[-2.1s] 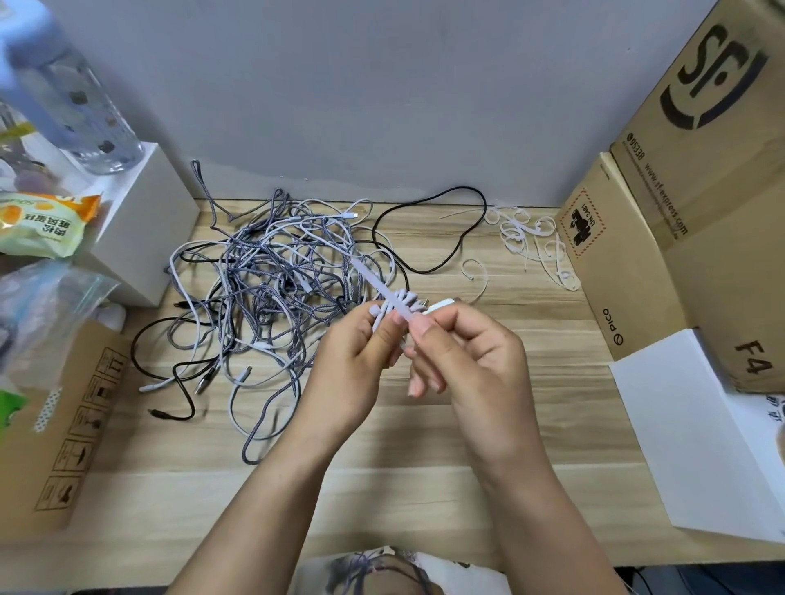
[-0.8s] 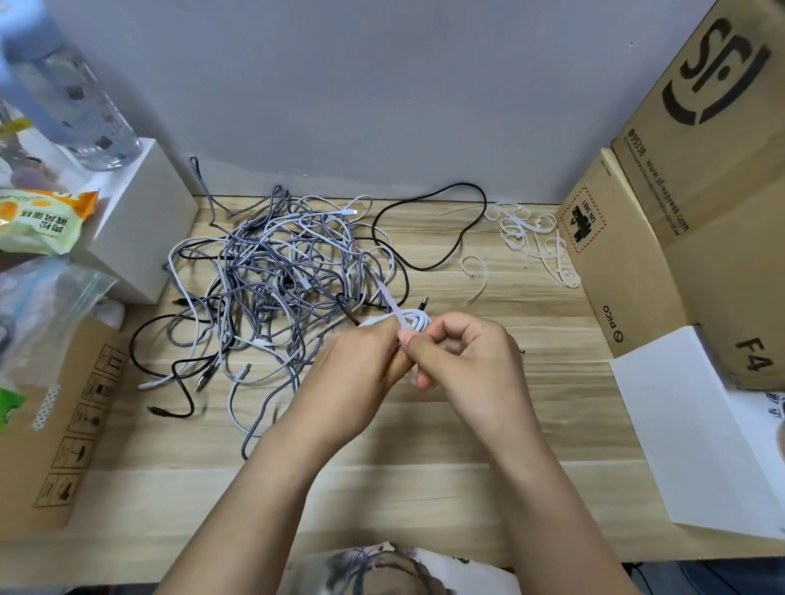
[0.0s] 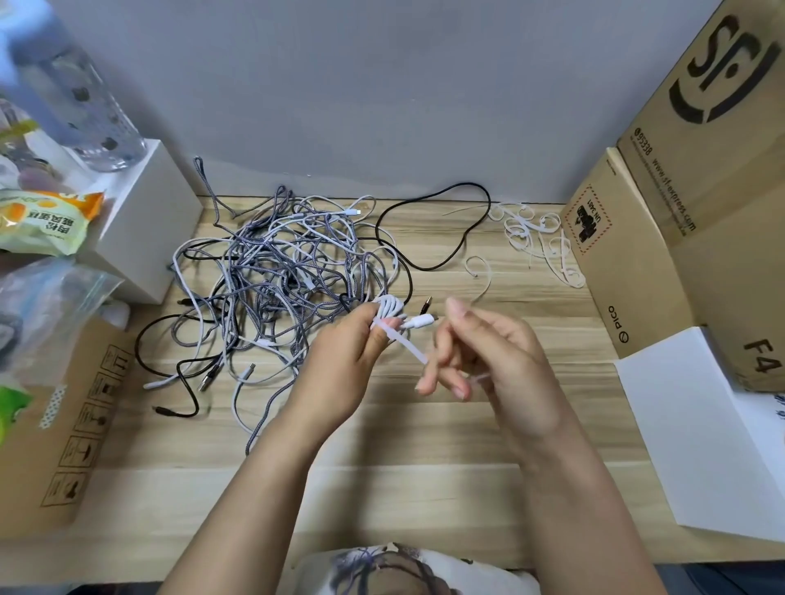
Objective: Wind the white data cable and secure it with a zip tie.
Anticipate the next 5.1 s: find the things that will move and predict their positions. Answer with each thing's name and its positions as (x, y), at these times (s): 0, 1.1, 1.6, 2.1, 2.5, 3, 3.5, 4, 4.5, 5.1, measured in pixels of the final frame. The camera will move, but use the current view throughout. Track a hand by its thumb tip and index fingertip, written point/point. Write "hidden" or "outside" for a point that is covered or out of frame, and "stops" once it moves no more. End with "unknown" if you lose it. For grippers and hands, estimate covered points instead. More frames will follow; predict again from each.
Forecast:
white data cable: (389, 309) (413, 326) (407, 324) (412, 303) (401, 301) (421, 313) (435, 323) (441, 333) (442, 344) (400, 372)
white zip tie: (411, 347) (413, 337) (435, 360) (457, 452) (474, 362) (484, 291) (464, 329) (466, 340) (448, 360) (418, 350)
left hand: (396, 312)/(388, 335) (406, 324)/(407, 354) (428, 320)/(423, 369) (426, 293)/(435, 316) (419, 294)/(425, 309) (431, 327)/(437, 335) (438, 344)/(459, 341) (436, 352)/(455, 347) (444, 365)/(429, 368) (432, 379)/(416, 364)
right hand: (443, 311)/(442, 361) (420, 355)/(432, 382) (472, 298)/(434, 382) (421, 321)/(421, 374) (441, 336)/(429, 361) (497, 302)/(488, 322) (474, 331)/(504, 341) (465, 343)/(492, 351) (441, 353)/(467, 359) (404, 351)/(409, 356)

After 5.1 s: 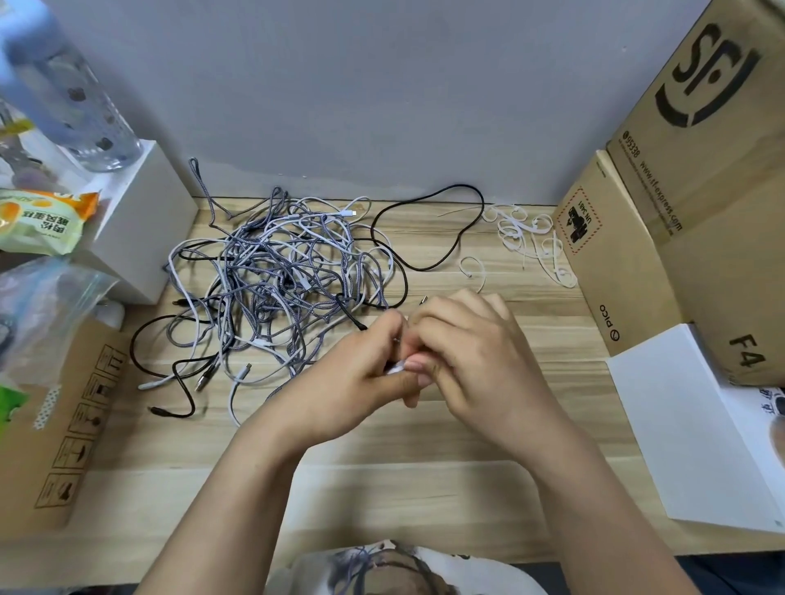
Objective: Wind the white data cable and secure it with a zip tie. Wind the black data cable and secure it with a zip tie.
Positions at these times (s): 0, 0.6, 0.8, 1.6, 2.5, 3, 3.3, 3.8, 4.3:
white data cable: (397, 364) (439, 369) (450, 381) (452, 396) (440, 399) (509, 360) (515, 353) stops
white zip tie: (414, 346) (388, 338) (404, 345) (450, 341) hidden hidden hidden (485, 380) (485, 380)
black data cable: (427, 231) (427, 231) (427, 231) (427, 231) (427, 231) (427, 231) (427, 231) (427, 231) (362, 341)
left hand: (428, 373)/(413, 359) (435, 367)/(431, 372) (453, 386)/(448, 388) (476, 412)/(461, 415) (433, 404)/(415, 370) (498, 367)/(500, 368) (497, 366)/(495, 361) (367, 366)/(375, 356) (332, 305)/(342, 304)
right hand: (401, 346)/(405, 352) (434, 343)/(424, 331) (427, 347)/(419, 339) (431, 329)/(450, 346) (442, 395)/(433, 390) (513, 362)/(508, 353) (522, 354)/(528, 338) (377, 326)/(376, 305) (358, 333)/(356, 328)

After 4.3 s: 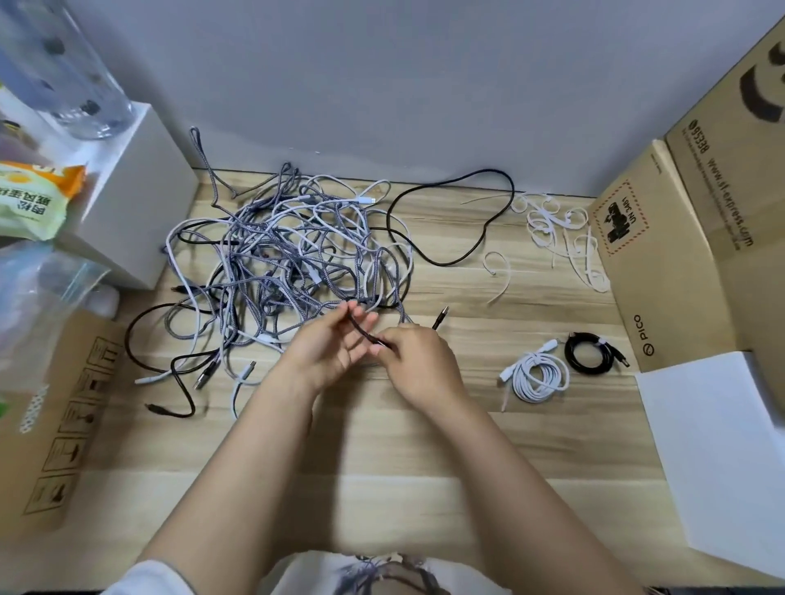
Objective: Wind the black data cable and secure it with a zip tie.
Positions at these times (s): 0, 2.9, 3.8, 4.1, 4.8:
black data cable: (374, 337) (508, 274) (424, 290) (419, 295) (415, 295)
left hand: (347, 304)/(358, 306) (366, 271)/(376, 276) (388, 273)/(414, 272) (354, 284)/(364, 283) (372, 236)/(380, 238)
right hand: (374, 340)/(372, 333) (489, 236)/(472, 266) (389, 286)/(398, 270) (372, 276)/(361, 293) (373, 275)/(385, 236)

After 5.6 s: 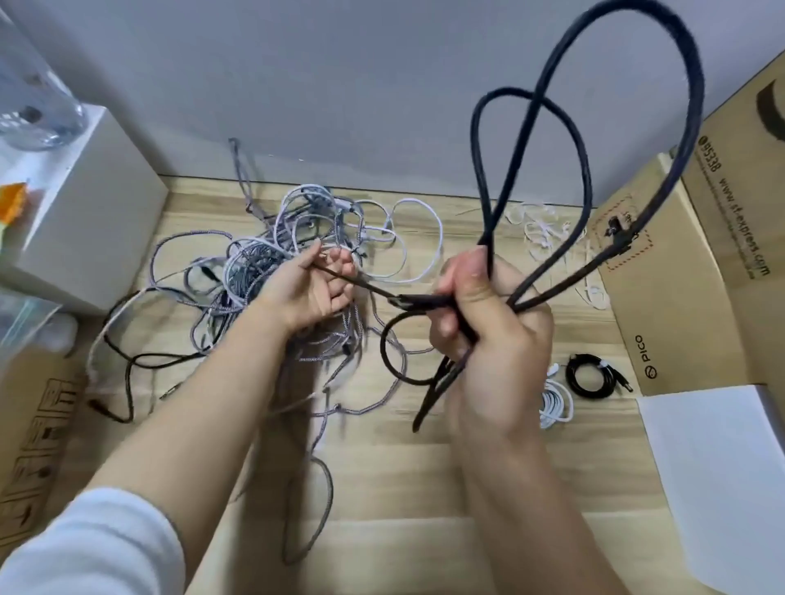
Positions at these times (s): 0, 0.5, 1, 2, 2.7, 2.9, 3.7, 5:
black data cable: (503, 288) (412, 295) (386, 312) (471, 414) (475, 561) (513, 592) (424, 514) (410, 449)
tangled pile of grey and white cables: (288, 276) (302, 277) (306, 300) (280, 354) stops
left hand: (327, 239)/(341, 252) (350, 250)/(391, 267) (370, 273)/(405, 287) (402, 361)/(396, 401) (424, 425)/(373, 479) (420, 424)/(365, 478) (395, 391)/(419, 413) (460, 391)/(482, 320)
right hand: (453, 256)/(434, 304) (354, 291)/(365, 299) (362, 303)/(351, 301) (433, 387)/(441, 410) (403, 442)/(384, 425) (424, 429)/(429, 466) (371, 517)/(383, 517) (408, 468)/(421, 534)

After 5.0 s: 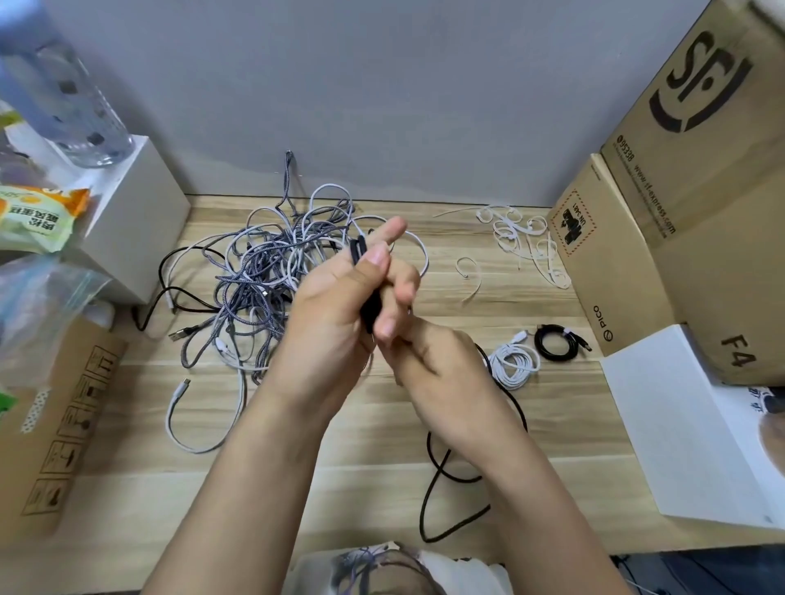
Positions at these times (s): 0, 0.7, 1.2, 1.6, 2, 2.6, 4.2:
black data cable: (372, 307) (407, 338) (379, 334) (370, 334) (418, 335) (411, 324) (359, 289)
left hand: (395, 248)/(415, 221) (411, 290)/(440, 386) (378, 235)/(417, 206) (388, 262)/(401, 237) (425, 300)/(422, 385) (379, 214)/(425, 202) (371, 248)/(395, 213)
right hand: (374, 334)/(382, 368) (403, 321)/(420, 324) (366, 342)/(352, 371) (367, 358)/(382, 374) (396, 335)/(421, 303) (374, 324)/(377, 339) (360, 355)/(377, 389)

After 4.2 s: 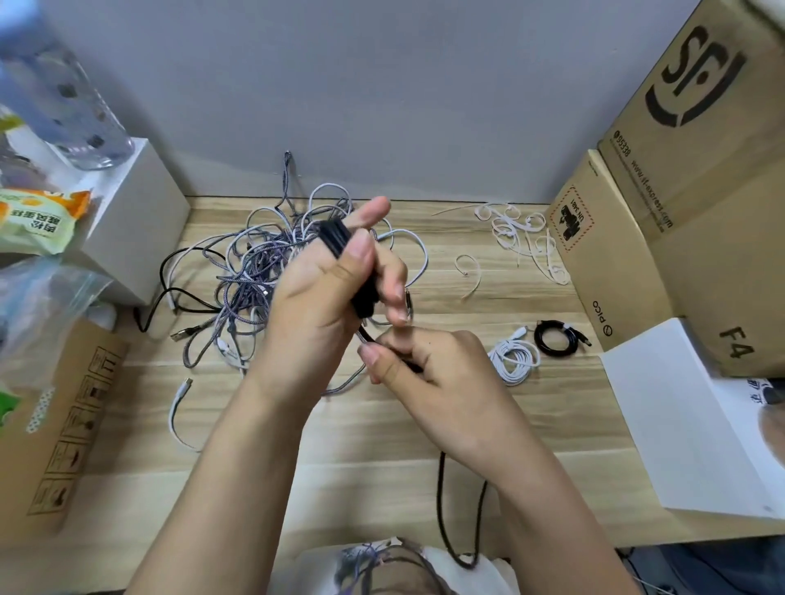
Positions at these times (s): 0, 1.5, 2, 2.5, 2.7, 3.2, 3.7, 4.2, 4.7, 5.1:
black data cable: (358, 285) (357, 272) (403, 358) (358, 258) (364, 274) (385, 284) (372, 298) (368, 294) (372, 323) (383, 334)
left hand: (369, 243)/(392, 209) (379, 242)/(400, 226) (421, 306)/(426, 388) (354, 191)/(403, 205) (352, 187)/(411, 188) (439, 281)/(437, 315) (377, 252)/(427, 318) (373, 235)/(411, 241) (399, 291)/(421, 326) (422, 343)/(415, 370)
right hand: (360, 350)/(377, 383) (374, 347)/(392, 369) (416, 325)/(453, 334) (416, 303)/(416, 355) (377, 329)/(399, 361) (390, 355)/(391, 348) (435, 289)/(415, 302) (389, 348)/(380, 345) (428, 300)/(404, 257) (431, 297)/(419, 298)

